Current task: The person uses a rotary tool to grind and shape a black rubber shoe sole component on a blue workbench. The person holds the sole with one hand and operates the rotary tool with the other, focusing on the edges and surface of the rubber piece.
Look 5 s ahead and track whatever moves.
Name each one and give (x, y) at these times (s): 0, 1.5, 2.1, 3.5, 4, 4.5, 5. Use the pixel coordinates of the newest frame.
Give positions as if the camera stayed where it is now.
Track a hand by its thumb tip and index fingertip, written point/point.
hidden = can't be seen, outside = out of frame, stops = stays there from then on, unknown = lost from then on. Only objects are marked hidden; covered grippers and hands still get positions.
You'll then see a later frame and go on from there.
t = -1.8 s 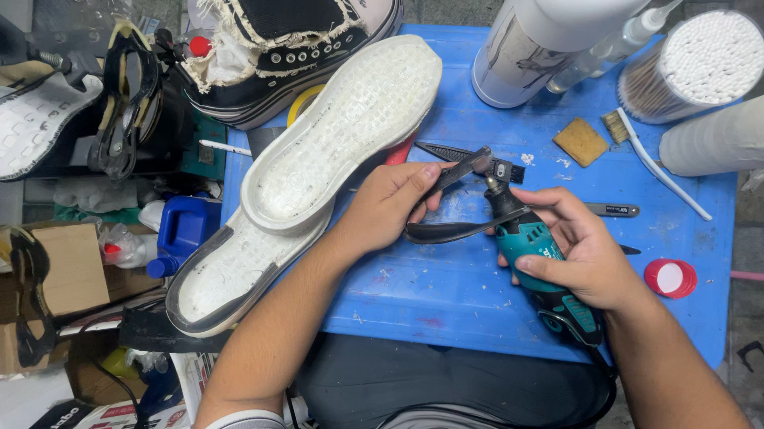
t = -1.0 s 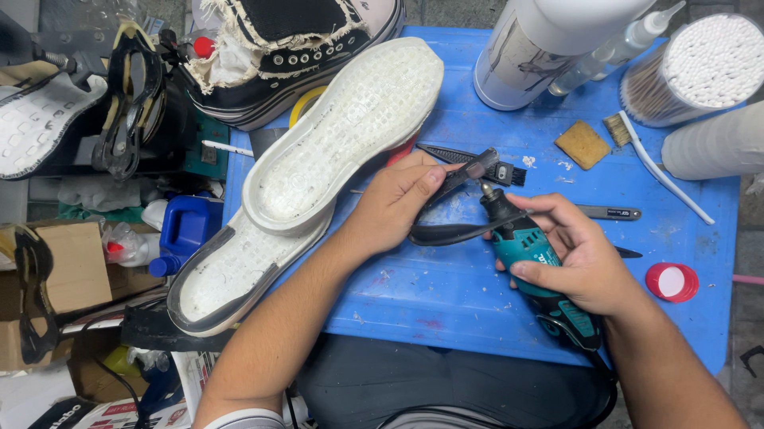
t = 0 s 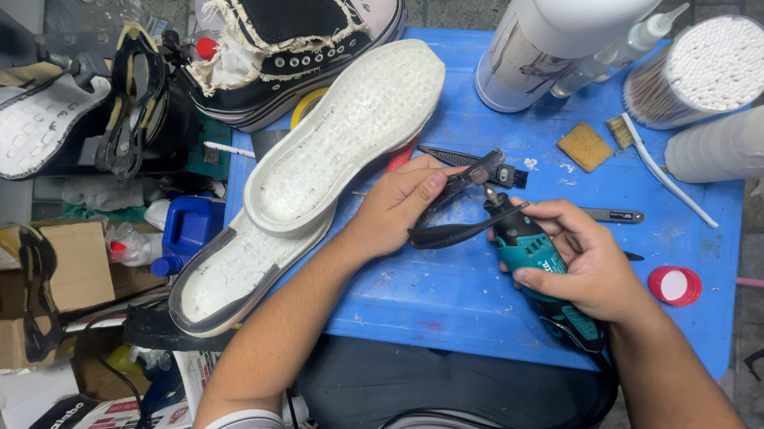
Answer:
left hand: (442, 177)/(469, 171) (435, 170)/(467, 182) (438, 168)/(468, 186) (436, 164)/(469, 183) (437, 165)/(468, 180) (436, 166)/(465, 186) (433, 166)/(464, 186)
right hand: (521, 280)/(519, 215) (512, 281)/(501, 214) (513, 281)/(501, 211) (507, 283)/(496, 216) (514, 281)/(503, 213) (511, 284)/(498, 216) (517, 283)/(505, 212)

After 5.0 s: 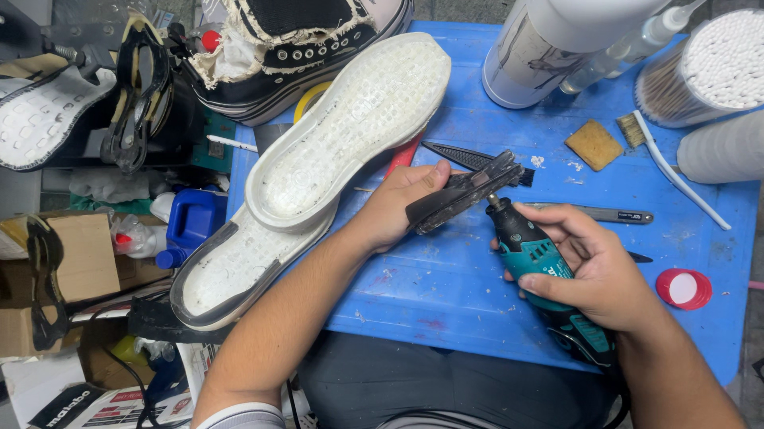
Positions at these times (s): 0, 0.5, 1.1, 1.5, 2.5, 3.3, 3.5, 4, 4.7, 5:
teal and black rotary tool: (542, 271) (524, 280) (528, 276) (520, 280) (516, 283) (512, 285) (520, 280) (530, 279) (524, 270) (526, 267)
black U-shaped rubber sole piece: (460, 194) (464, 195) (464, 193) (467, 198) (465, 200) (464, 200) (466, 198) (453, 188) (442, 207) (440, 209)
left hand: (442, 164)/(473, 185) (447, 163)/(479, 179) (445, 158)/(481, 176) (443, 159)/(480, 177) (445, 160)/(483, 183) (442, 156)/(483, 181) (444, 156)/(486, 179) (448, 173)/(464, 163) stops
right hand: (525, 286)/(514, 213) (507, 295)/(495, 230) (509, 292)/(498, 223) (504, 295)/(494, 231) (500, 299)/(488, 234) (496, 302)/(480, 236) (505, 296)/(494, 231) (517, 298)/(504, 226) (506, 287)/(494, 220) (508, 283)/(496, 218)

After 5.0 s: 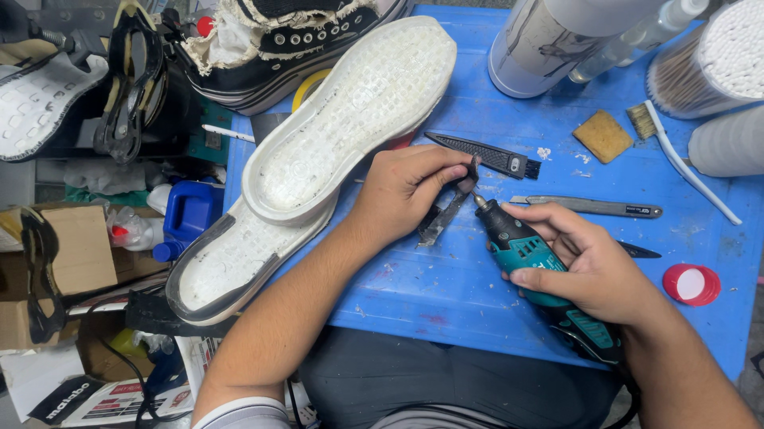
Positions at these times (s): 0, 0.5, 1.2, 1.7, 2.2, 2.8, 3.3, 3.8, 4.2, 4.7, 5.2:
right hand: (517, 281)/(506, 214) (516, 280)/(502, 220) (516, 284)/(499, 222) (515, 281)/(500, 220) (518, 281)/(501, 220) (520, 275)/(503, 218) (517, 276)/(498, 222) (516, 275)/(495, 226) (514, 274)/(498, 223) (513, 275)/(495, 223) (513, 279)/(492, 228)

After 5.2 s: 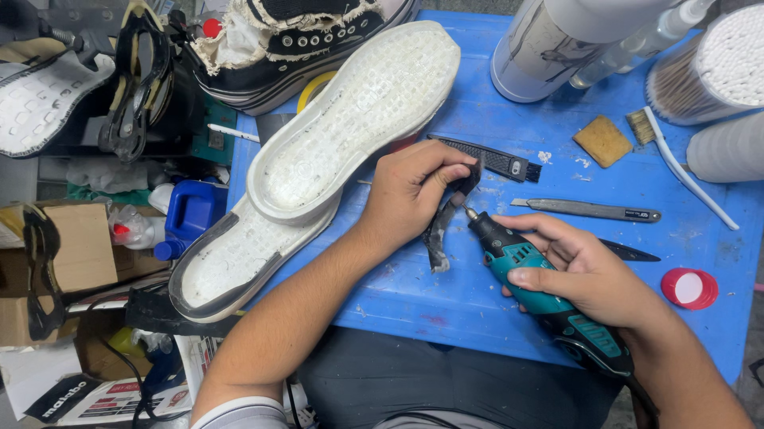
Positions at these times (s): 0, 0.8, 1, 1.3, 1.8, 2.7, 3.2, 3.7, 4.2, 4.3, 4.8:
black U-shaped rubber sole piece: (446, 210) (449, 207) (450, 197) (449, 186) (457, 187) (441, 220) (442, 218) (438, 220) (438, 220) (436, 224) (439, 219)
left hand: (463, 168)/(469, 161) (462, 167)/(468, 160) (457, 162)/(462, 154) (449, 157)/(453, 149) (458, 157)/(462, 147) (466, 185)/(478, 171) (459, 184)/(478, 171) (461, 183)/(477, 170) (460, 183)/(476, 173) (458, 182)/(474, 172) (455, 179)/(474, 171)
right hand: (515, 278)/(494, 228) (518, 281)/(497, 227) (523, 277)/(504, 223) (530, 282)/(515, 225) (516, 289)/(498, 231) (518, 280)/(497, 229) (519, 279)/(500, 225) (513, 284)/(491, 230) (515, 282)/(492, 230) (515, 284)/(490, 234) (516, 283)/(493, 228)

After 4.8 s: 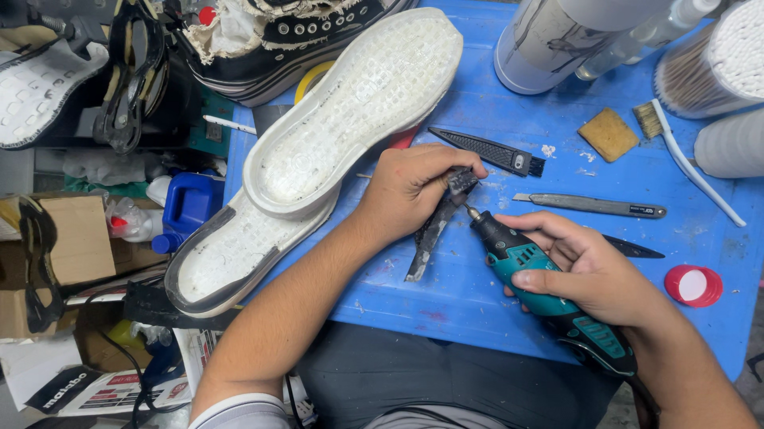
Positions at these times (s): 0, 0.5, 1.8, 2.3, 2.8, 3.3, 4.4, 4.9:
black U-shaped rubber sole piece: (442, 216) (439, 217) (451, 210) (442, 205) (440, 210) (438, 210) (441, 210) (436, 193)
left hand: (459, 176)/(479, 168) (468, 179)/(483, 168) (458, 180)/(486, 154) (461, 183)/(488, 156) (465, 189)/(483, 169) (466, 190)/(482, 170) (466, 186)/(480, 170) (457, 172)/(468, 153)
right hand: (518, 282)/(497, 225) (514, 282)/(492, 226) (527, 287)/(509, 225) (519, 272)/(507, 211) (516, 270)/(504, 212) (518, 272)/(501, 217) (516, 276)/(498, 223) (520, 292)/(503, 228)

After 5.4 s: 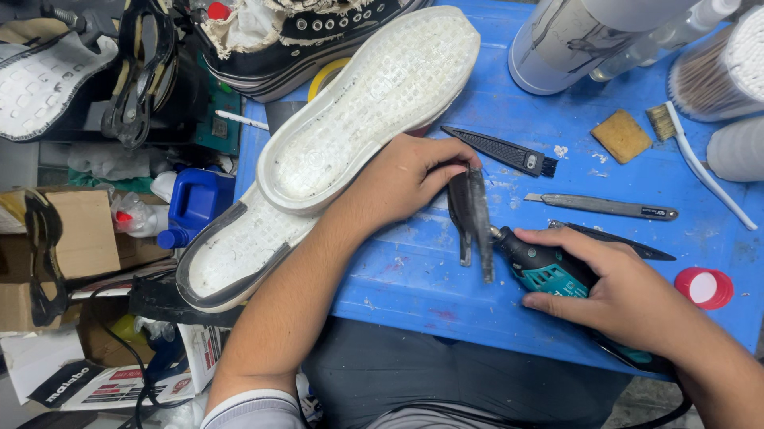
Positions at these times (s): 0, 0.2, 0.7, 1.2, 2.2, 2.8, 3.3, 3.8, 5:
teal and black rotary tool: (563, 282) (562, 279) (552, 274) (552, 267) (545, 271) (544, 272) (544, 271) (544, 273) (553, 281)
black U-shaped rubber sole piece: (472, 212) (469, 224) (455, 232) (456, 227) (456, 225) (458, 223) (460, 222) stops
left hand: (468, 173)/(477, 161) (468, 183)/(479, 173) (467, 197)/(485, 189) (468, 187)/(485, 179) (468, 187)/(484, 179) (470, 183)/(483, 174) (472, 181)/(484, 169) (473, 181)/(484, 171) (472, 194)/(498, 168)
right hand: (527, 308)/(516, 237) (527, 303)/(517, 232) (517, 295)/(504, 226) (515, 286)/(503, 220) (515, 288)/(491, 224) (518, 290)/(488, 230) (519, 286)/(490, 223) (518, 286)/(491, 226) (524, 296)/(499, 238)

